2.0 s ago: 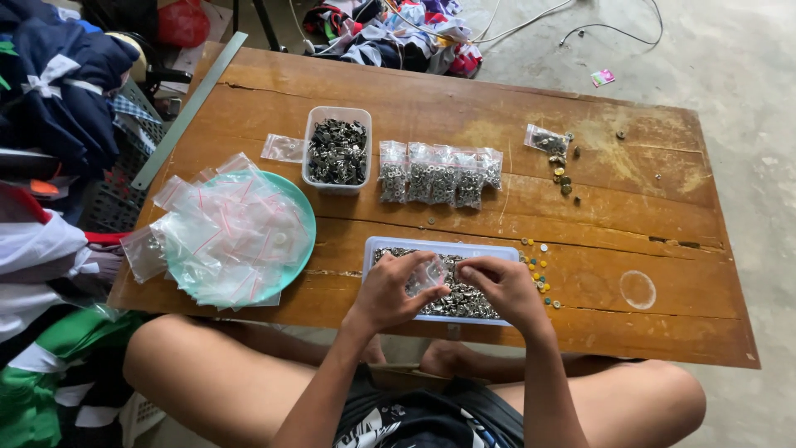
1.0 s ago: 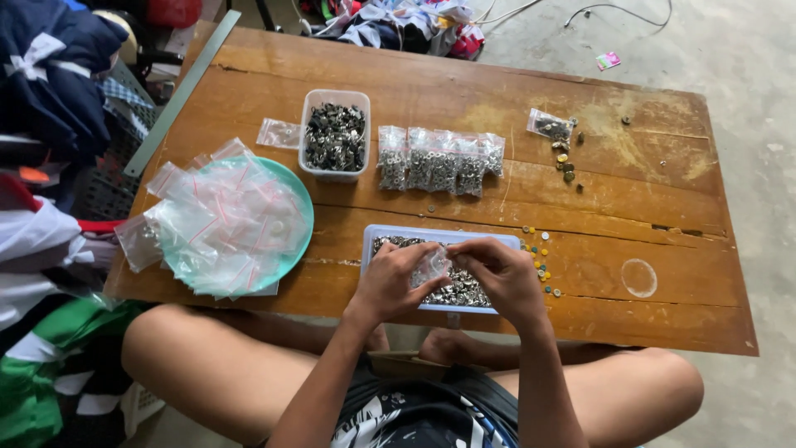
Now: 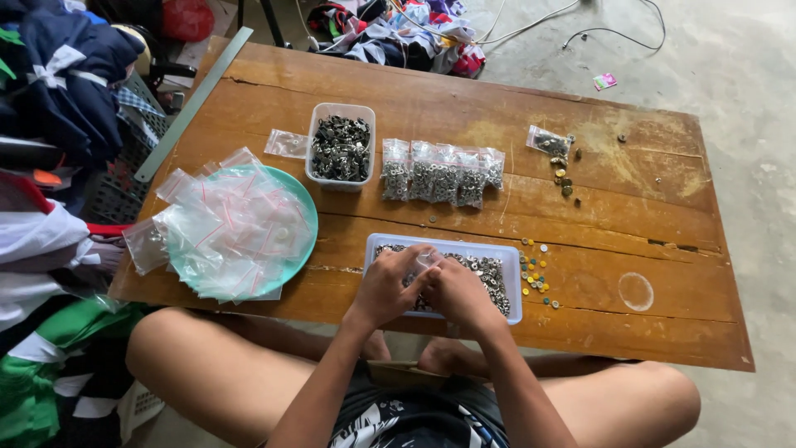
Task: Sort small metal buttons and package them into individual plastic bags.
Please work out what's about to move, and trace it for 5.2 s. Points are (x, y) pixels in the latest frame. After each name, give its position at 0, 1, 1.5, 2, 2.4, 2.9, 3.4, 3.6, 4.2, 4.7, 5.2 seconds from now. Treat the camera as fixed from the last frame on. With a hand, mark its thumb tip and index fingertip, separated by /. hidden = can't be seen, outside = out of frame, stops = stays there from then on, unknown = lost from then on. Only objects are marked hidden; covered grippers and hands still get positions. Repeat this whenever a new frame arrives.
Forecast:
small clear zip bag: (422, 265) (426, 274) (429, 277) (399, 257) (402, 257) (403, 258) (412, 261) (416, 263) (431, 280) (428, 277) (410, 263)
pinch of silver metal buttons: hidden hidden hidden hidden hidden hidden (462, 275) (462, 274) (469, 266) (442, 259) hidden
left hand: (436, 273)/(435, 250) (442, 282)/(437, 255) (443, 289)/(441, 257) (411, 256)/(413, 240) (413, 256)/(416, 241) (417, 258)/(416, 244) (429, 266)/(423, 247) (434, 270)/(426, 251) (446, 292)/(443, 265) (443, 290)/(433, 269) (431, 268)/(417, 256)
right hand: (422, 276)/(422, 274) (459, 278)/(445, 266) (452, 270)/(449, 259) (403, 286)/(408, 260) (421, 290)/(416, 276) (459, 278)/(445, 267) (465, 279)/(461, 270) (462, 276)/(463, 274) (479, 273)/(459, 256) (445, 274)/(444, 252) (425, 282)/(418, 273)

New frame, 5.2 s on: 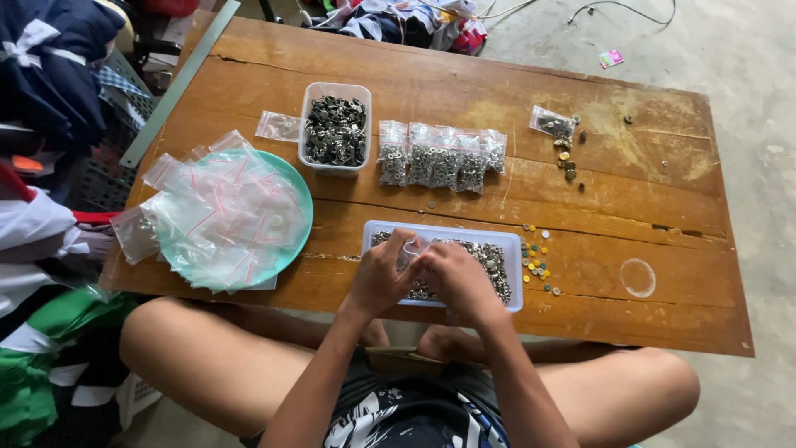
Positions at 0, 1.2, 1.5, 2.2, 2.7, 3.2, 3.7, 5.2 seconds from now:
small clear zip bag: (410, 253) (427, 265) (427, 265) (412, 252) (418, 253) (411, 254) (409, 251) (423, 259)
left hand: (432, 258)/(418, 244) (443, 278)/(436, 250) (443, 277)/(436, 249) (434, 261)/(420, 236) (436, 266)/(425, 246) (433, 260)/(420, 240) (430, 259)/(420, 239) (435, 274)/(427, 245)
right hand: (426, 271)/(419, 261) (461, 258)/(446, 244) (444, 260)/(443, 246) (425, 276)/(425, 276) (468, 265)/(457, 259) (412, 266)/(410, 254) (428, 282)/(423, 275) (451, 268)/(452, 251)

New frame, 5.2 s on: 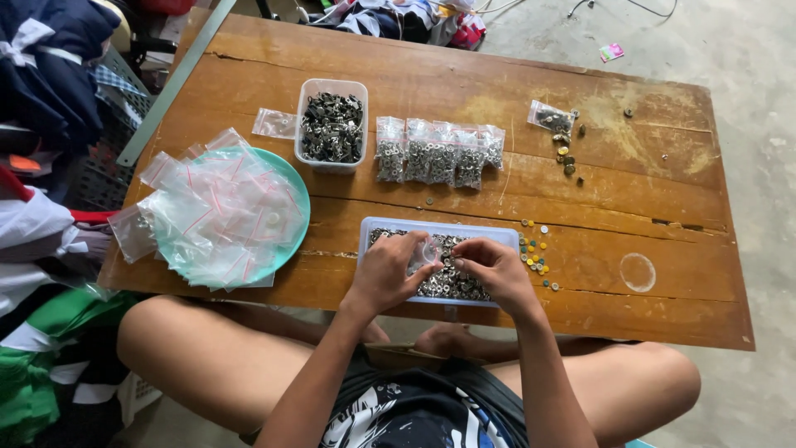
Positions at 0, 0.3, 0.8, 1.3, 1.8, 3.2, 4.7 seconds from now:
left hand: (436, 270)/(428, 241) (437, 272)/(430, 242) (439, 278)/(437, 248) (440, 280)/(439, 253) (436, 261)/(429, 237) (439, 270)/(432, 245) (437, 278)/(436, 249)
right hand: (452, 264)/(453, 246) (459, 251)/(459, 245) (457, 260)/(444, 245) (452, 250)/(452, 231) (441, 262)/(429, 245) (461, 250)/(457, 239) (450, 258)/(440, 249)

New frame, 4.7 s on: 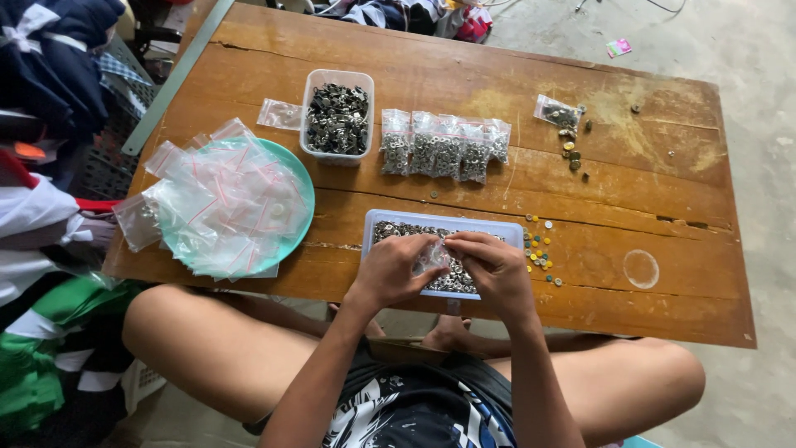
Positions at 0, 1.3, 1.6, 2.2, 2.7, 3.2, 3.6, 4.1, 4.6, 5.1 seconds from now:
small clear zip bag: (433, 258) (424, 244) (425, 243) (425, 245) (427, 245) (426, 245) (433, 257) (432, 260) (431, 257) (416, 235)
left hand: (442, 272)/(442, 243) (440, 251)/(428, 238) (439, 252)/(429, 238) (440, 253)/(429, 240) (441, 253)/(429, 241) (441, 253)/(431, 239) (446, 269)/(439, 245) (447, 273)/(441, 245) (445, 269)/(440, 248) (418, 254)/(421, 221)
right hand: (457, 252)/(447, 243) (445, 270)/(435, 264) (472, 264)/(461, 248) (440, 264)/(432, 261) (467, 251)/(460, 232) (462, 244)/(457, 237) (473, 248)/(463, 232) (460, 256)/(448, 241) (458, 250)/(450, 238) (455, 252)/(462, 231)

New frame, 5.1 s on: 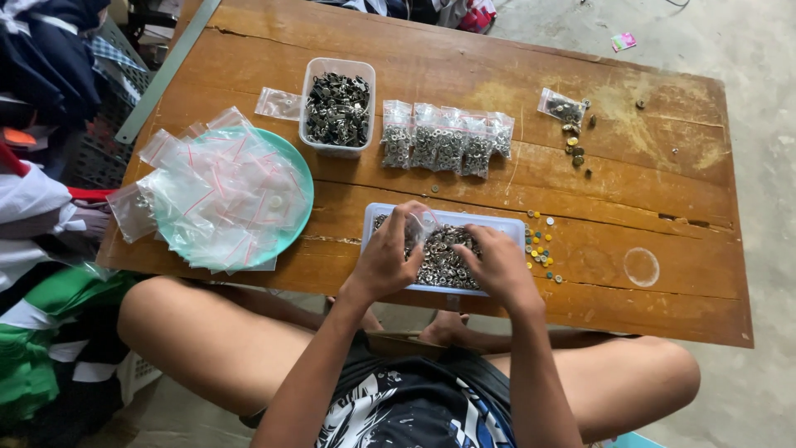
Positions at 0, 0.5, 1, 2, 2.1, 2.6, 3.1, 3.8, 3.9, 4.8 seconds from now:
small clear zip bag: (418, 228) (421, 231) (420, 235) (430, 241) (431, 243) (428, 237) (408, 227) (421, 234) (421, 235) (424, 245)
left hand: (420, 247)/(423, 214) (439, 251)/(427, 221) (441, 245)/(434, 225) (445, 250)/(438, 240) (446, 254)/(441, 242) (434, 245)/(435, 238) (428, 227)/(421, 219) (436, 236)/(430, 235) (435, 235)/(430, 234) (440, 257)/(435, 243)
right hand: (457, 246)/(464, 225) (449, 263)/(439, 256) (464, 262)/(455, 247) (477, 242)/(464, 229) (475, 240)/(458, 229) (463, 232)/(458, 222) (414, 259)/(416, 256) (462, 246)/(453, 236) (468, 244)/(455, 232) (450, 241)/(437, 232)

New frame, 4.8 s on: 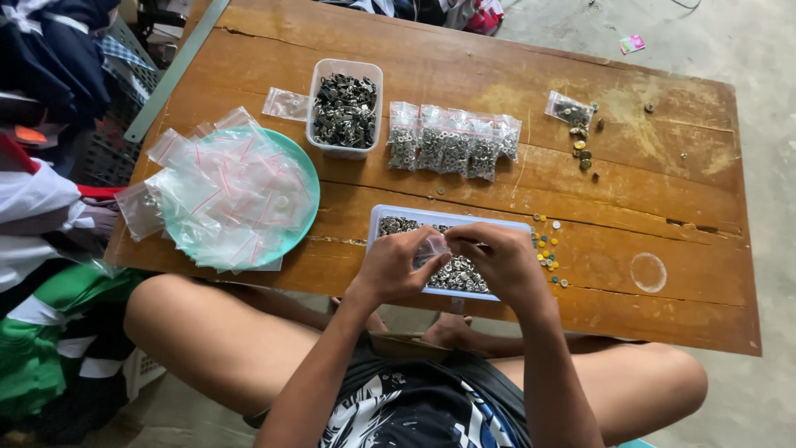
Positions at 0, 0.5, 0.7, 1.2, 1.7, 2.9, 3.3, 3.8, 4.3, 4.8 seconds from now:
small clear zip bag: (430, 249) (428, 238) (429, 236) (427, 236) (424, 237) (432, 239) (436, 248) (426, 238) (422, 225) (425, 233)
left hand: (446, 261)/(442, 247) (438, 253)/(444, 221) (443, 255)/(441, 221) (445, 249)/(433, 225) (440, 238)/(436, 228) (445, 248)/(441, 230) (449, 262)/(447, 244) (447, 246)/(434, 239) (438, 237)/(430, 204) (440, 243)/(434, 221)
right hand: (456, 245)/(444, 237) (488, 241)/(474, 231) (494, 246)/(488, 232) (456, 264)/(446, 252) (478, 259)/(465, 245) (481, 240)/(470, 235) (469, 245)/(458, 231) (466, 240)/(460, 228) (431, 259)/(426, 246) (469, 248)/(459, 231)

